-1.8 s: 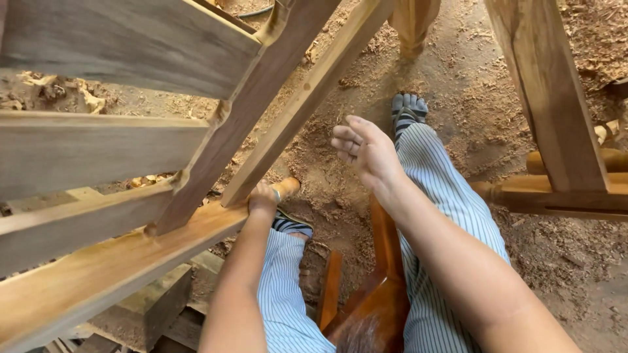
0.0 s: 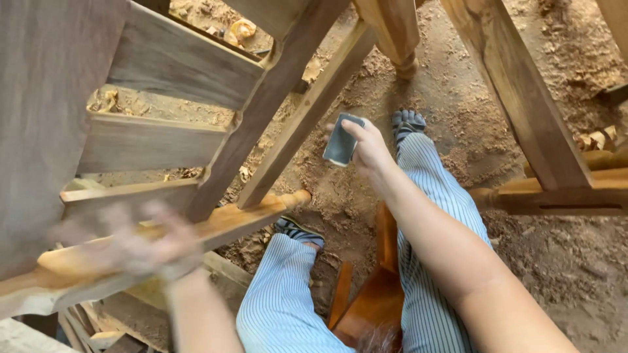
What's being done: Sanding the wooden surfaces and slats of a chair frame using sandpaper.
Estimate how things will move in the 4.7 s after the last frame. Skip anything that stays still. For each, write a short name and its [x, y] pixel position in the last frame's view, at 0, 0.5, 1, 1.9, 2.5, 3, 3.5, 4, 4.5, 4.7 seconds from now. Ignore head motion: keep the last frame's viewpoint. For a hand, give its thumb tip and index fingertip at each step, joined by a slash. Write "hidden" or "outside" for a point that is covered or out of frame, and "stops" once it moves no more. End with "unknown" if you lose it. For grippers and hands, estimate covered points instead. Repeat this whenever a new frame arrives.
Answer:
unfinished slatted wooden frame: [147, 64] [104, 80] [59, 97] [19, 132] outside outside outside outside outside outside
folded dark sandpaper: [342, 139] [349, 135] [311, 28] [487, 224] [327, 135] [319, 39] [194, 216] [225, 185] [276, 113] [213, 206]
right hand: [345, 118]/[343, 117] [350, 116]/[346, 110] [312, 17]/[294, 2] [535, 239]/[513, 213] [342, 120]/[339, 111] [282, 45]/[283, 43] [198, 188]/[175, 192] [220, 150]/[210, 157] [294, 91]/[260, 89] [215, 181]/[205, 181]

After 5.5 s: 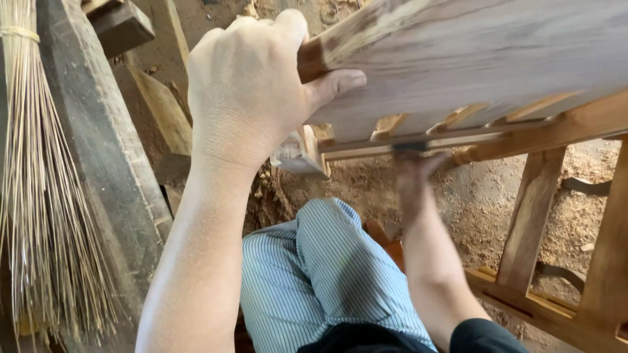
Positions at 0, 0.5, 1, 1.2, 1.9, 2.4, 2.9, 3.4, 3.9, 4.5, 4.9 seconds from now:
unfinished slatted wooden frame: [437, 95] [440, 91] [449, 92] [456, 94] [483, 85] [481, 85] [478, 89] [484, 88] [490, 75] [469, 80] [453, 91]
folded dark sandpaper: [410, 147] [377, 151] [364, 154] [464, 142] [502, 137] [497, 137] [509, 136] [504, 135] [515, 125] [527, 123] [368, 149]
left hand: [361, 86]/[290, 60] [358, 86]/[290, 63] [356, 87]/[285, 75] [345, 97]/[275, 76] [350, 105]/[287, 84] [359, 106]/[293, 87] [359, 112]/[288, 96] [354, 104]/[291, 89] [361, 97]/[291, 71] [366, 89]/[282, 78] [366, 81]/[297, 55]
right hand: [452, 131]/[421, 107] [394, 128]/[378, 128] [388, 142]/[369, 132] [503, 126]/[476, 107] [564, 129]/[539, 102] [554, 131]/[542, 103] [566, 154]/[542, 112] [562, 153]/[550, 108] [589, 136]/[556, 93] [594, 126]/[569, 74] [407, 139]/[382, 131]

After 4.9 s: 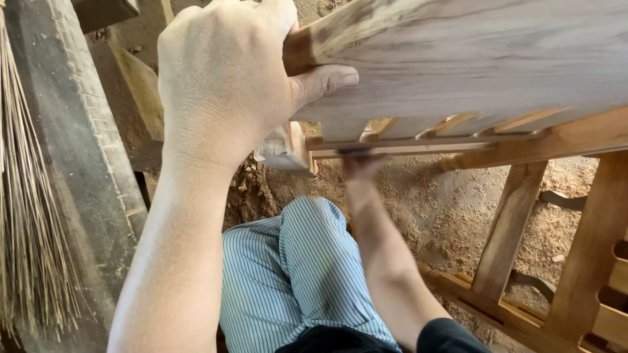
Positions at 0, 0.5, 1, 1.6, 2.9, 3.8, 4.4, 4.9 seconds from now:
unfinished slatted wooden frame: [437, 101] [429, 105] [428, 110] [435, 115] [433, 130] [453, 127] [415, 127] [443, 129]
folded dark sandpaper: [354, 151] [440, 148] [331, 153] [463, 148] [329, 163] [501, 153] [326, 156] [462, 153]
left hand: [350, 83]/[280, 49] [355, 99]/[273, 50] [360, 89]/[285, 30] [366, 106]/[276, 76] [358, 108]/[274, 77] [375, 120]/[280, 82] [363, 108]/[277, 72] [368, 109]/[282, 82]
right hand: [394, 144]/[370, 134] [491, 138]/[462, 124] [368, 143]/[339, 127] [505, 154]/[483, 129] [370, 152]/[343, 139] [566, 169]/[534, 133] [359, 145]/[331, 136] [503, 139]/[472, 119]

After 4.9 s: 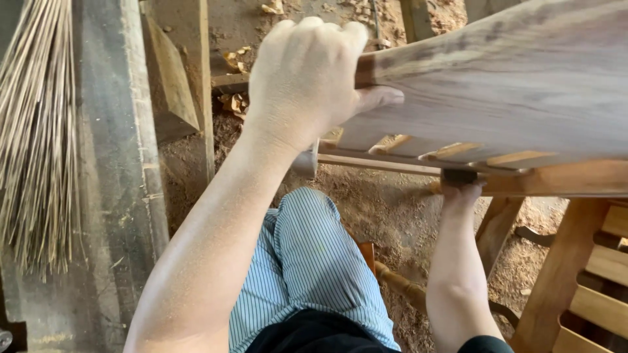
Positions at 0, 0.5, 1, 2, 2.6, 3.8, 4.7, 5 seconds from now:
unfinished slatted wooden frame: [456, 126] [455, 119] [448, 115] [428, 116] [463, 119] [454, 117] [502, 145] [502, 145]
folded dark sandpaper: [458, 176] [496, 179] [388, 167] [343, 159] [491, 177] [342, 159] [416, 331] [411, 336]
left hand: [401, 101]/[337, 71] [409, 105]/[345, 57] [404, 98]/[334, 59] [396, 90]/[332, 41] [405, 92]/[341, 39] [413, 92]/[348, 47] [423, 18]/[362, 48] [421, 23]/[355, 60]
right hand: [495, 168]/[471, 148] [530, 172]/[520, 164] [413, 160]/[399, 147] [378, 148]/[359, 137] [538, 186]/[518, 163] [380, 161]/[355, 140] [410, 309]/[412, 309] [405, 315]/[409, 317]

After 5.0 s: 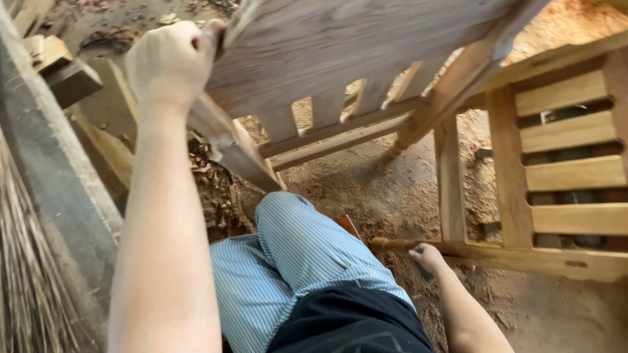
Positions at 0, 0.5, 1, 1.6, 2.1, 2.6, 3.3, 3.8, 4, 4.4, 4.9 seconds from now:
unfinished slatted wooden frame: [343, 71] [345, 65] [360, 59] [356, 61] [367, 54] [361, 60] [357, 59] [356, 58] [358, 58] [357, 56] [354, 54]
folded dark sandpaper: [423, 267] [444, 271] [468, 102] [477, 87] [475, 105] [486, 76] [451, 124] [470, 90] [453, 106] [433, 121] [425, 153]
left hand: [218, 18]/[197, 69] [212, 16]/[184, 64] [211, 31]/[194, 58] [203, 39]/[183, 72] [249, 37]/[221, 57] [243, 56]/[214, 65] [238, 51]/[214, 59] [233, 48]/[210, 61] [243, 47]/[215, 57] [236, 59]/[213, 52] [230, 40]/[204, 41]
right hand: [408, 253]/[414, 253] [436, 253]/[436, 254] [463, 112]/[486, 79] [477, 95]/[501, 67] [485, 95]/[505, 76] [470, 69]/[509, 54] [471, 104]/[469, 108] [478, 76]/[480, 63] [454, 91]/[453, 81] [450, 110]/[448, 108] [446, 147]/[434, 139]

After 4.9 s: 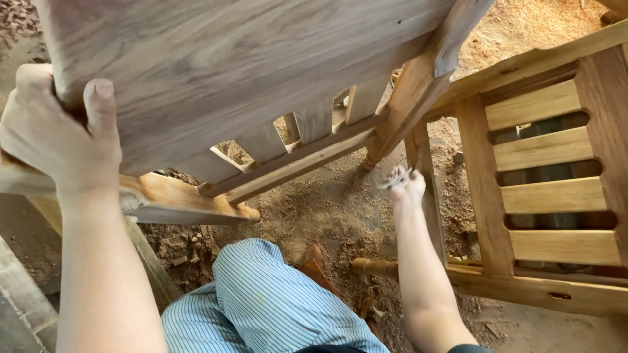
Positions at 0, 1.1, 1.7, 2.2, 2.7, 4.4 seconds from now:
unfinished slatted wooden frame: [280, 96] [262, 75] [285, 66] [305, 58] [308, 53] [287, 55]
folded dark sandpaper: [394, 181] [385, 209] [414, 90] [411, 57] [425, 49] [419, 26]
left hand: [99, 111]/[76, 110] [75, 38]/[64, 59] unknown
right hand: [415, 174]/[402, 165] [400, 198]/[391, 197] [405, 84]/[424, 79] [401, 54]/[421, 47] [414, 45]/[434, 38] [402, 32]/[426, 16]

